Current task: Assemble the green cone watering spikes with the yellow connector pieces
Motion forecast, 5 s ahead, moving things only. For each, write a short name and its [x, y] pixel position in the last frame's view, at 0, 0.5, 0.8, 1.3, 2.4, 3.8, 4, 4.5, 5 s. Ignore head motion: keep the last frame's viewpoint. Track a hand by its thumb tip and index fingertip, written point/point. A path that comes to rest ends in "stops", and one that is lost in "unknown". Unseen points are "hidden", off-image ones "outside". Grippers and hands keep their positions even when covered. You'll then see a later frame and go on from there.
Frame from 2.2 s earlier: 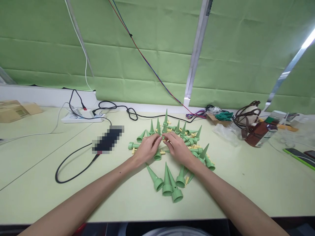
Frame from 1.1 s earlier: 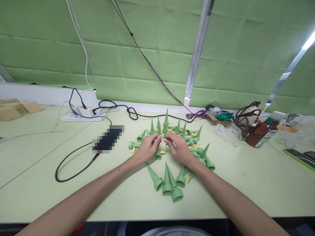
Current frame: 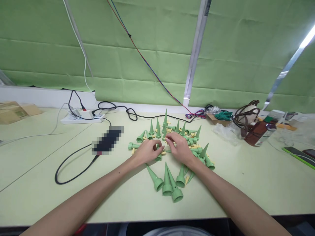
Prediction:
green cone watering spike: [157, 154] [158, 153] [155, 145] [156, 146] [158, 147] stops
left hand: [164, 147]/[161, 151] [164, 145]/[162, 147] [158, 136]/[158, 138] [159, 136]/[159, 137] [162, 139]/[162, 142] stops
right hand: [168, 139]/[164, 140] [168, 138]/[165, 139] [170, 137]/[166, 139] [168, 138]/[165, 141] [164, 143]/[161, 144] [163, 143]/[160, 144] [163, 144]/[161, 145] [163, 141]/[166, 150] [163, 145]/[161, 146]

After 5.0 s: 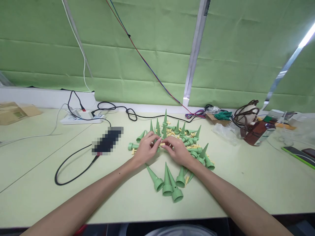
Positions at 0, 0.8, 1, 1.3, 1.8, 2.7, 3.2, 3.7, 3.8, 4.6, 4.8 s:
right hand: [163, 145]/[161, 146] [163, 144]/[164, 149] [162, 143]/[166, 151] [162, 142]/[163, 149] [163, 145]/[163, 147] [163, 145]/[163, 148] [162, 143]/[164, 150] [163, 146]/[162, 147] stops

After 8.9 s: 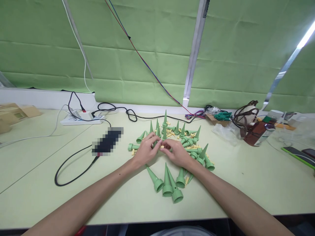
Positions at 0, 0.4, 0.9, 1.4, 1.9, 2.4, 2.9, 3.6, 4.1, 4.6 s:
left hand: [161, 141]/[161, 145] [161, 141]/[161, 145] [161, 141]/[161, 146] [162, 141]/[161, 147] [162, 142]/[162, 147] [162, 142]/[162, 147] [160, 140]/[162, 134] [157, 138]/[158, 132] [156, 138]/[160, 136] [156, 139]/[160, 141]
right hand: [161, 149]/[161, 149] [162, 149]/[163, 150] [161, 149]/[163, 151] [162, 149]/[164, 152] [162, 149]/[165, 153] [163, 149]/[165, 154] [162, 146]/[165, 153] [162, 145]/[168, 153] [162, 146]/[169, 153] unknown

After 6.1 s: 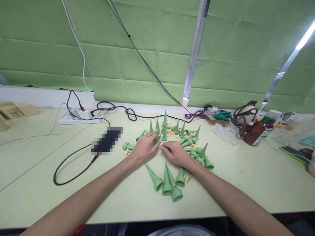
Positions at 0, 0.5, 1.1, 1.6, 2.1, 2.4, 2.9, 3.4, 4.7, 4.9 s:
green cone spike with yellow connector: [128, 147] [127, 146] [127, 146] [137, 149] [143, 150] [144, 150] [144, 150] [145, 149] hidden hidden
left hand: [159, 141]/[155, 144] [158, 142]/[157, 145] [149, 133]/[149, 136] [139, 129]/[139, 134] [142, 127]/[143, 131] [145, 138]/[146, 138] [146, 142]/[146, 144] [145, 137]/[144, 139] [158, 150]/[157, 154] [157, 148]/[160, 150]
right hand: [161, 147]/[166, 154] [161, 147]/[166, 154] [161, 148]/[166, 155] [161, 148]/[166, 155] [161, 148]/[165, 155] [161, 149]/[163, 155] [156, 158]/[154, 157] [156, 157]/[154, 157] [161, 148]/[160, 152] [153, 159]/[157, 164]

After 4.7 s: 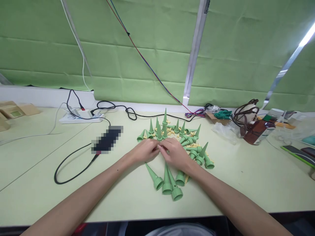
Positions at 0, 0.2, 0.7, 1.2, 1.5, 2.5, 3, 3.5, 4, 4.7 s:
green cone watering spike: [156, 179] [156, 179] [156, 179] [160, 181] [158, 181] [162, 158] [164, 148] [161, 145] [159, 141] [160, 140]
left hand: [158, 149]/[157, 153] [157, 147]/[160, 149] [158, 140]/[160, 142] [158, 139]/[158, 143] [157, 140]/[157, 144] [157, 140]/[159, 142] [161, 144]/[160, 147] [161, 147]/[157, 150] [160, 145]/[154, 149] [161, 146]/[154, 150]
right hand: [161, 147]/[160, 151] [153, 158]/[157, 163] [153, 172]/[150, 167] [158, 171]/[155, 176] [155, 174]/[157, 174] [163, 150]/[160, 149] [165, 142]/[165, 139] [163, 142]/[163, 143] [171, 134]/[168, 137] [170, 143]/[166, 140]

